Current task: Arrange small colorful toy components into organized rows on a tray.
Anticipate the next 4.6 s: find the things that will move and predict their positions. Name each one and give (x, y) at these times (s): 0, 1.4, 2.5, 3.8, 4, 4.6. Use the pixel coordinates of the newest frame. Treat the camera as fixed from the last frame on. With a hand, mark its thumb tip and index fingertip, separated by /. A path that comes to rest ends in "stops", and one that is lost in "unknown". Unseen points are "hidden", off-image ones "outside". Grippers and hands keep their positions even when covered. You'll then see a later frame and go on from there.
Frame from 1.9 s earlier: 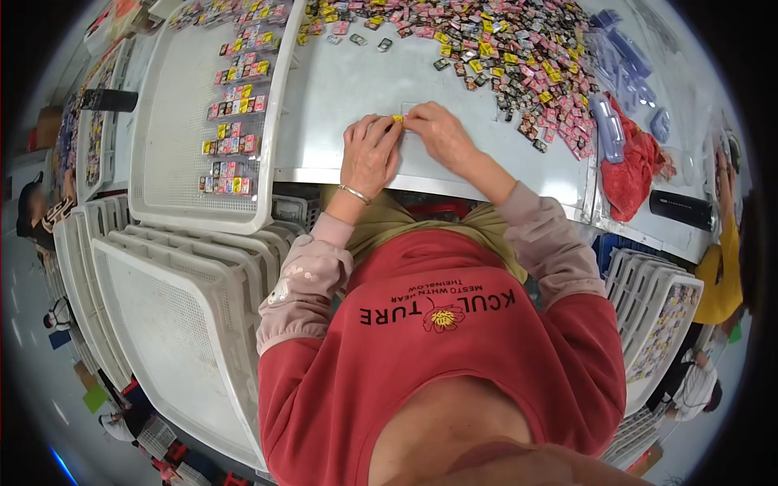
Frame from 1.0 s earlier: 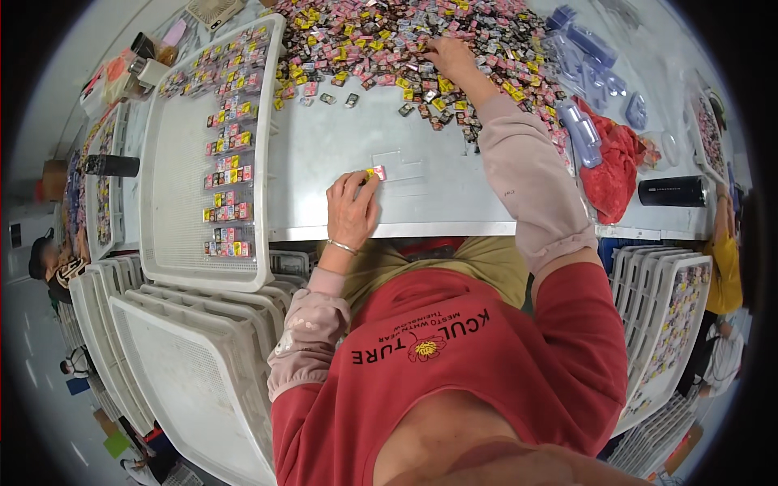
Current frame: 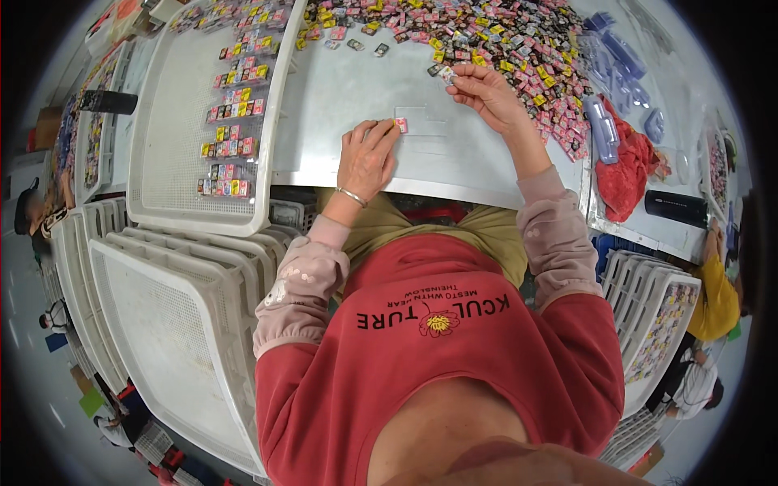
gray toy piece: (447, 74) (418, 124) (410, 130) stops
pink and white toy piece: hidden hidden (503, 86) (419, 130) stops
dark brown toy piece: hidden hidden hidden hidden (510, 124) (444, 116)
left hand: (389, 149)/(399, 127) (405, 146)/(414, 127) (379, 137)/(387, 119) (401, 147)/(409, 122) (376, 136)/(377, 110) (400, 145)/(408, 125)
right hand: (456, 77)/(450, 70) (421, 131)/(414, 120) (506, 98)/(505, 75) (527, 119)/(523, 112) (521, 120)/(519, 110) (445, 111)/(445, 108)

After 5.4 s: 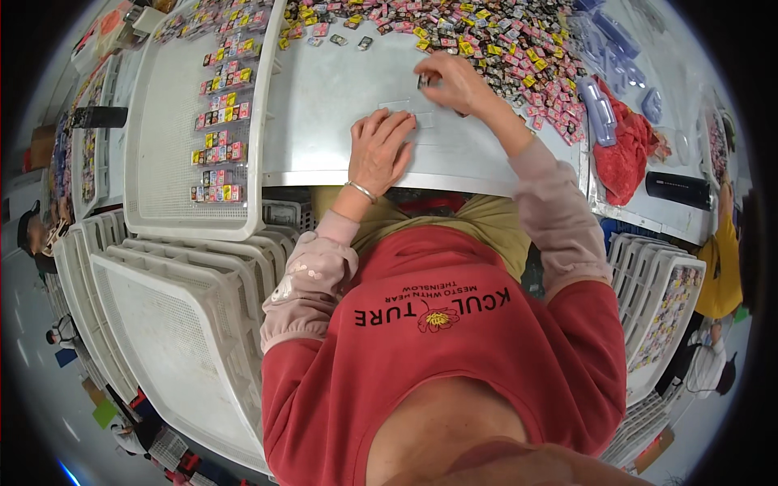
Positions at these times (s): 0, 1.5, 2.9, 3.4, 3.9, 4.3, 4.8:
dark brown toy piece: (423, 81) (441, 71) stops
yellow toy piece: hidden (465, 49) (431, 114) (427, 119) (448, 107) stops
left hand: (404, 143)/(409, 121) (371, 140)/(367, 119) (411, 145)/(420, 126) (410, 144)/(419, 126) (408, 143)/(413, 131) (407, 140)/(409, 127) (410, 121)/(407, 111)
right hand: (426, 88)/(420, 73) (479, 66)/(471, 52) (434, 108)/(428, 104) (433, 127)/(427, 116) (439, 116)/(435, 103) (422, 115)/(418, 110) (423, 113)/(422, 104)

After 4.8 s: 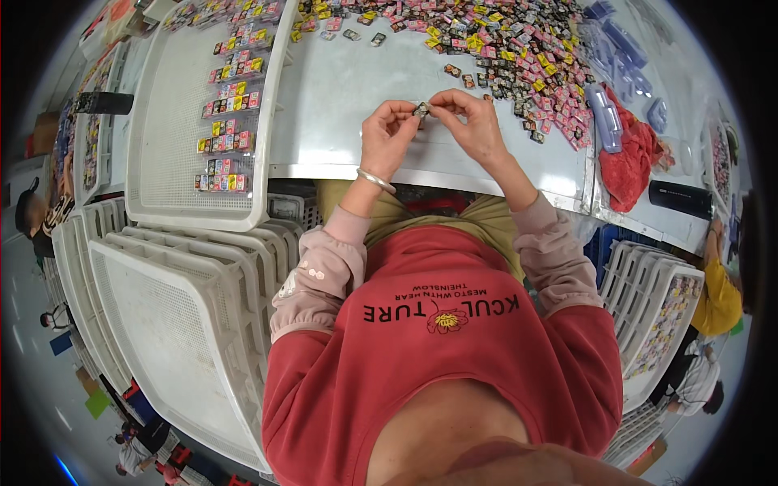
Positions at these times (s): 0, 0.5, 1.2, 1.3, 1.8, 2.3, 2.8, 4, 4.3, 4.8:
dark brown toy piece: (452, 70) (452, 70) (452, 70) (452, 70) (452, 70) (452, 70) (452, 70) (451, 69) (447, 65) (403, 84)
black toy piece: (422, 109) (425, 114) (431, 123) stops
yellow toy piece: (460, 104) (462, 103) (462, 103) (462, 103) (462, 103) (462, 103) (441, 114) (436, 121) stops
left hand: (420, 118)/(417, 108) (418, 119)/(419, 114) (407, 131)/(407, 113) (416, 138)/(416, 118) (417, 142)/(422, 122) (415, 142)/(423, 121) (421, 145)/(430, 124) (356, 127)/(354, 107) (351, 128)/(348, 110) (400, 93)/(400, 86)
right hand: (434, 111)/(433, 103) (429, 127)/(429, 106) (440, 129)/(435, 115) (436, 132)/(431, 118) (440, 130)/(427, 118) (471, 109)/(468, 94) (446, 118)/(440, 106) (456, 70)/(455, 59) (446, 71)/(441, 57) (410, 82)/(408, 72)

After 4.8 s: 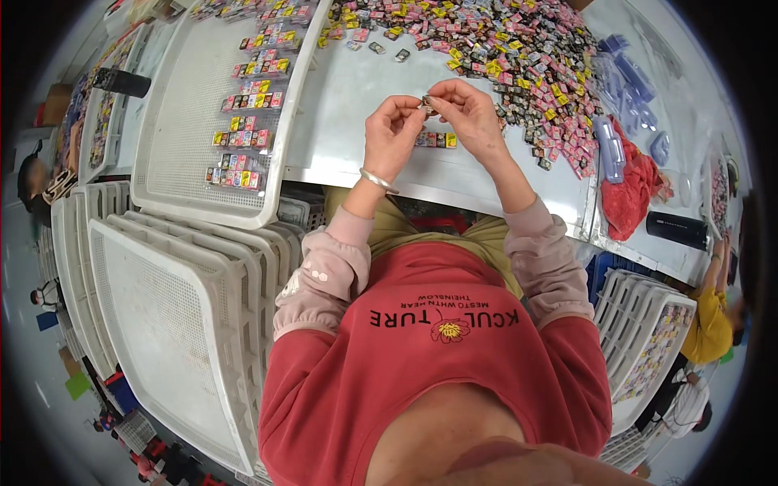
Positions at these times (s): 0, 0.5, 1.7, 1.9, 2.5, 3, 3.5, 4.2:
dark brown toy piece: (425, 102) (422, 101) (409, 126) stops
pink toy piece: hidden hidden hidden hidden hidden hidden (445, 111) (426, 118)
left hand: (421, 110)/(421, 103) (390, 113)/(395, 109) (406, 153)/(410, 135) (407, 155)/(411, 135) (405, 155)/(408, 135) (386, 143)/(393, 126) (374, 133)/(377, 122) (409, 155)/(412, 130)
right hand: (431, 100)/(430, 91) (425, 111)/(425, 97) (420, 115)/(419, 115) (451, 44)/(457, 35) (516, 24)/(512, 14) (515, 39)/(515, 33) (453, 106)/(446, 99) (428, 112)/(424, 107)

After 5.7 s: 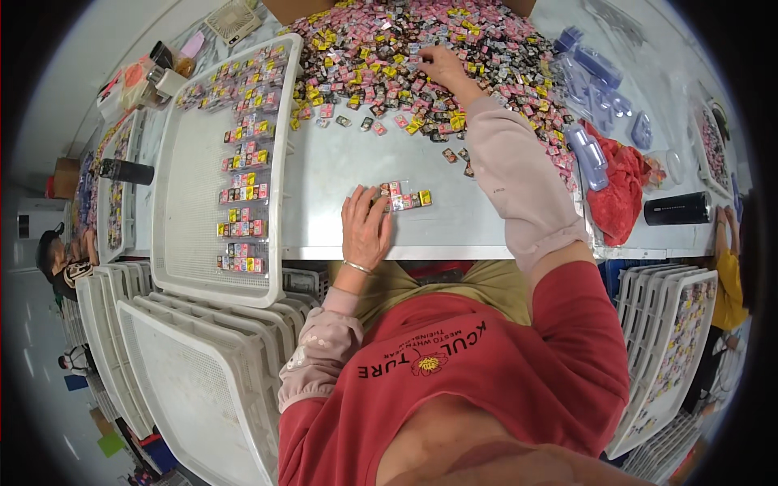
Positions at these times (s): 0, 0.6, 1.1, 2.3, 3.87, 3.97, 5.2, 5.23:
clear plastic blister pack: (395, 199) (402, 198) (399, 198) (389, 145) (199, 120) (196, 118) (190, 122) (190, 122)
gray toy piece: (396, 203) hidden hidden (400, 144) hidden hidden hidden hidden
pink and white toy piece: (406, 202) (408, 200) (409, 199) (410, 144) hidden hidden hidden hidden
black toy piece: (416, 199) (417, 198) hidden (419, 143) hidden hidden hidden hidden
yellow toy piece: (425, 197) (426, 196) hidden (431, 142) hidden hidden hidden hidden
pink toy piece: (395, 188) (396, 186) hidden (383, 131) hidden hidden hidden hidden
gray toy piece: (416, 58) (412, 170) (402, 183) hidden hidden hidden hidden hidden
left hand: (387, 216)/(385, 197) (397, 219)/(394, 191) (401, 220)/(401, 191) (354, 149)/(345, 139) (190, 120)/(186, 127) (187, 117)/(184, 122) (226, 116)/(230, 109) (225, 114)/(228, 106)
right hand: (422, 60)/(421, 54) (416, 167)/(411, 159) (412, 192)/(408, 192) (432, 129)/(426, 128) (393, 204)/(378, 187) (391, 204)/(376, 187) (392, 189)/(376, 176) (393, 189)/(377, 175)

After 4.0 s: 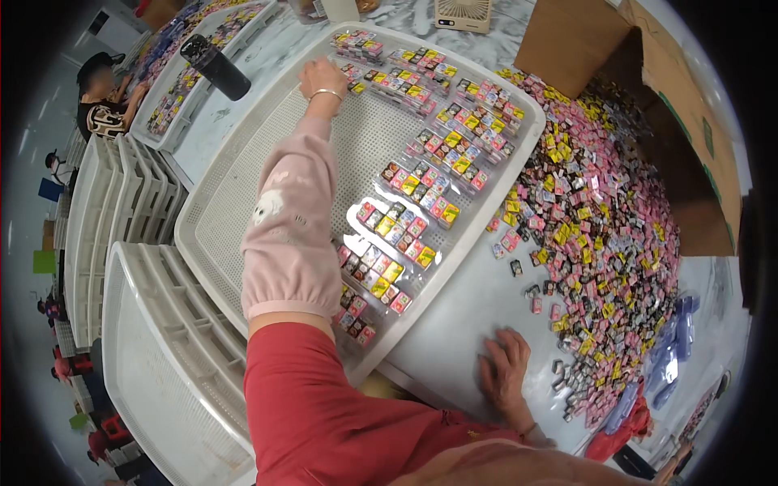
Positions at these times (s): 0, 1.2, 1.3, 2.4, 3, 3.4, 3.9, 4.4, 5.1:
left hand: (334, 63)/(325, 64) (384, 107)/(393, 102) (384, 104)/(393, 96) (407, 80)/(407, 70) (402, 76)/(402, 63) (399, 77)/(398, 62) (382, 78)/(375, 71) (389, 72)/(385, 74) (386, 87)/(391, 51)
right hand: (484, 359)/(488, 342) (496, 350)/(496, 333) (497, 350)/(497, 333) (503, 349)/(504, 329) (504, 349)/(504, 329) (504, 349)/(505, 328) (500, 349)/(500, 330) (494, 353)/(495, 331) (489, 352)/(490, 331)

